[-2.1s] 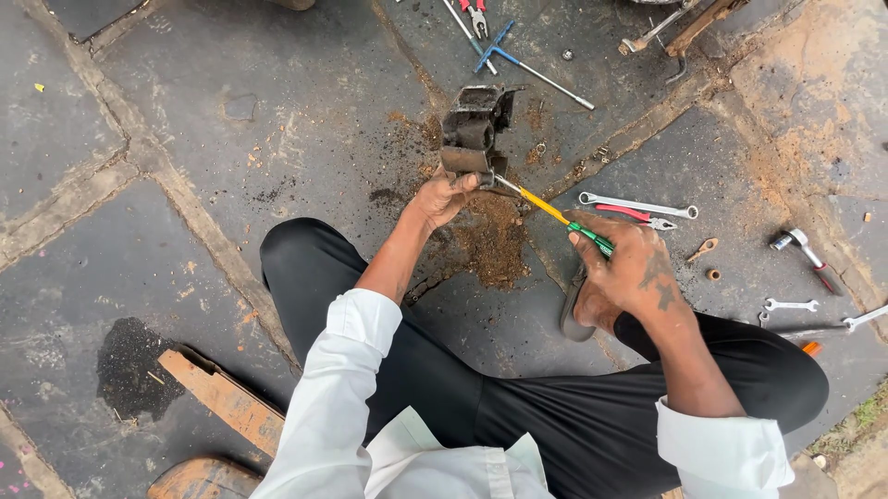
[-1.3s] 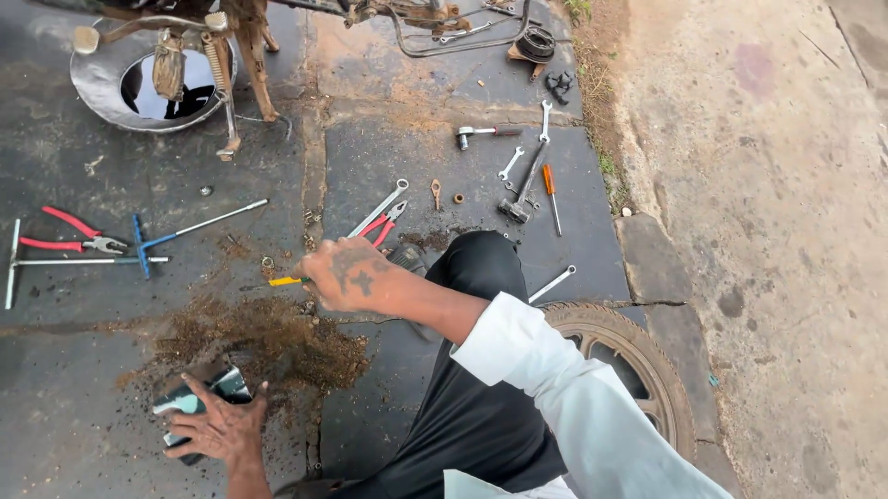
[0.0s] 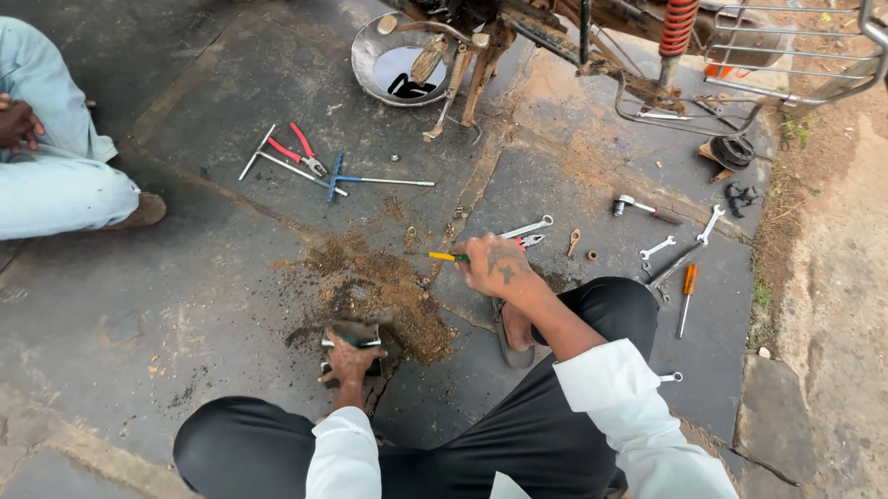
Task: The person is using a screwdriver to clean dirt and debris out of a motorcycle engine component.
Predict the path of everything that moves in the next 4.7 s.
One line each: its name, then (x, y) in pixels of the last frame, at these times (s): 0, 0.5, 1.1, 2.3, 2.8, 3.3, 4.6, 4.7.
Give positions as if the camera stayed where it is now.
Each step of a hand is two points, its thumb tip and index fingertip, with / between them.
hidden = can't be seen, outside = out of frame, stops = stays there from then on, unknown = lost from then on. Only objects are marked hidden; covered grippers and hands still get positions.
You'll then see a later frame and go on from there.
greasy metal engine cover: (351, 347) (377, 247) (390, 276) (312, 266) (346, 256) (347, 257) (328, 270) (318, 269)
yellow and green screwdriver: (447, 256) (445, 239) (434, 254) (408, 317) (421, 313) (417, 313) (414, 311) (409, 314)
left hand: (387, 341)/(331, 320) (380, 297)/(342, 228) (340, 269)/(372, 260) (291, 291)/(306, 271) (322, 290)/(331, 279) (327, 286)/(336, 278) (305, 298)/(317, 277) (302, 299)/(315, 275)
right hand: (463, 264)/(456, 253) (448, 233)/(442, 247) (422, 265)/(422, 257) (438, 330)/(437, 311) (451, 320)/(447, 309) (445, 320)/(438, 312) (442, 318)/(439, 309) (433, 327)/(430, 315)

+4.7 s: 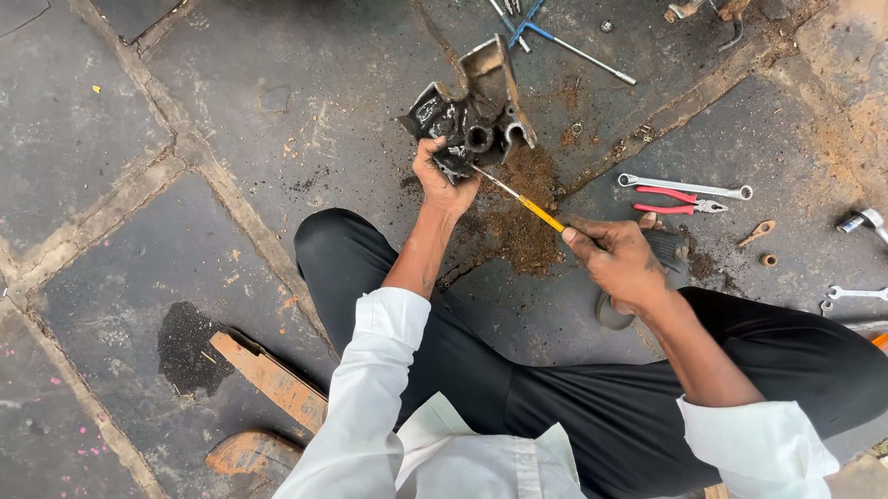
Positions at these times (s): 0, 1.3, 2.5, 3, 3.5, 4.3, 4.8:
greasy metal engine cover: (469, 115) (448, 107) (475, 109) (454, 103) (461, 117) (450, 111) (463, 99)
yellow and green screwdriver: (540, 212) (521, 212) (532, 208) (526, 204) (511, 213) (495, 212) (534, 210)
left hand: (441, 138)/(462, 120) (425, 136)/(446, 119) (438, 128)/(435, 126) (426, 133)/(434, 125) (433, 142)/(438, 141) (433, 144)/(440, 141) (429, 124)/(437, 116)
right hand: (559, 238)/(558, 224) (539, 240)/(537, 222) (556, 225)/(545, 216) (544, 225)/(539, 213) (524, 235)/(526, 224) (500, 240)/(507, 220) (551, 235)/(553, 216)

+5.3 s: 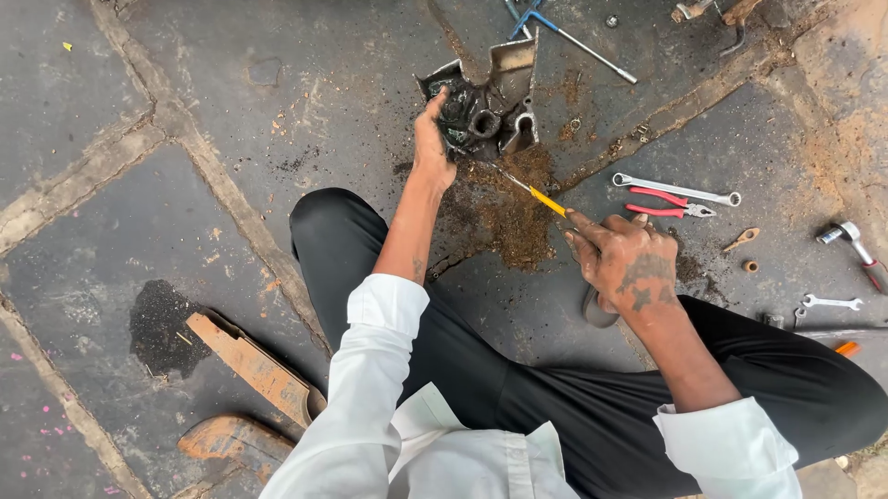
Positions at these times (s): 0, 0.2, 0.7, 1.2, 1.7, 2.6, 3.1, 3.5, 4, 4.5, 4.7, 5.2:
greasy metal engine cover: (481, 101) (486, 107) (464, 93) (455, 93) (449, 93) (463, 103) (490, 113) (487, 100) (499, 97) (482, 149) (465, 174) (469, 189)
yellow and green screwdriver: (547, 201) (540, 203) (533, 197) (522, 205) (530, 197) (519, 199) (568, 208) (557, 206) (545, 200) (633, 171) (633, 171) (590, 162)
left hand: (439, 90)/(462, 90) (448, 101)/(455, 92) (430, 105)/(447, 98) (420, 109)/(438, 101) (416, 117)/(433, 108) (450, 130)/(431, 121) (464, 131)/(448, 125) (461, 121)/(452, 107) (468, 121)/(443, 118) (452, 162)/(446, 126) (441, 191)/(436, 154) (493, 195)/(452, 176)
right hand: (570, 236)/(571, 214) (564, 234)/(565, 211) (549, 234)/(555, 209) (541, 229)/(546, 213) (538, 224)/(544, 209) (533, 234)/(537, 207) (579, 235)/(583, 214) (573, 242)/(579, 217) (555, 235)/(560, 211) (645, 214)/(661, 198) (647, 205)/(660, 192) (601, 198)/(616, 184)

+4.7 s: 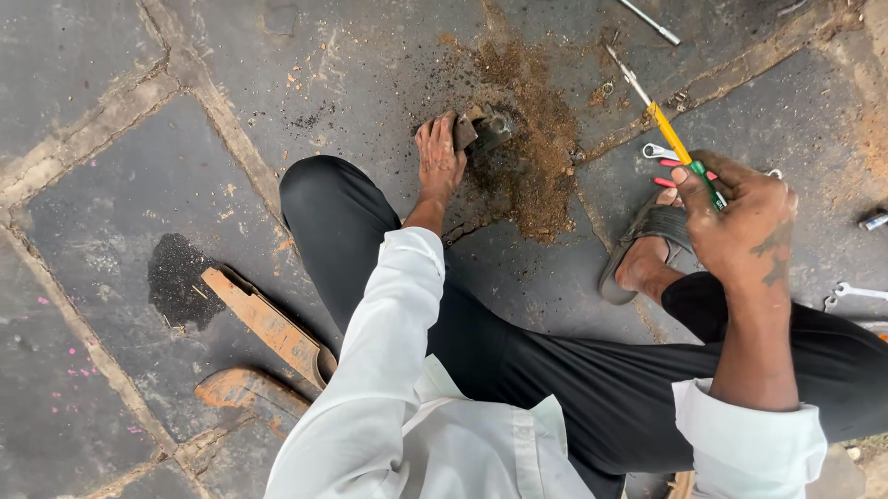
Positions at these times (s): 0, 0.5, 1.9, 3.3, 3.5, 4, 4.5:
greasy metal engine cover: (481, 133) (485, 150) (485, 130) (497, 161) (534, 139) (550, 124) (518, 142)
yellow and green screwdriver: (667, 132) (620, 121) (630, 116) (652, 103) (697, 73) (667, 130) (657, 178)
left hand: (456, 151)/(452, 111) (510, 156)/(467, 136) (486, 174)/(471, 95) (474, 167)/(524, 151) (496, 185)/(505, 110) (538, 159)/(523, 75) (503, 184)/(498, 99)
right hand: (679, 169)/(694, 156) (629, 161)/(647, 146) (635, 152)/(657, 134) (669, 139)/(684, 125) (681, 134)/(694, 125) (658, 157)/(646, 157) (645, 187)/(646, 163)

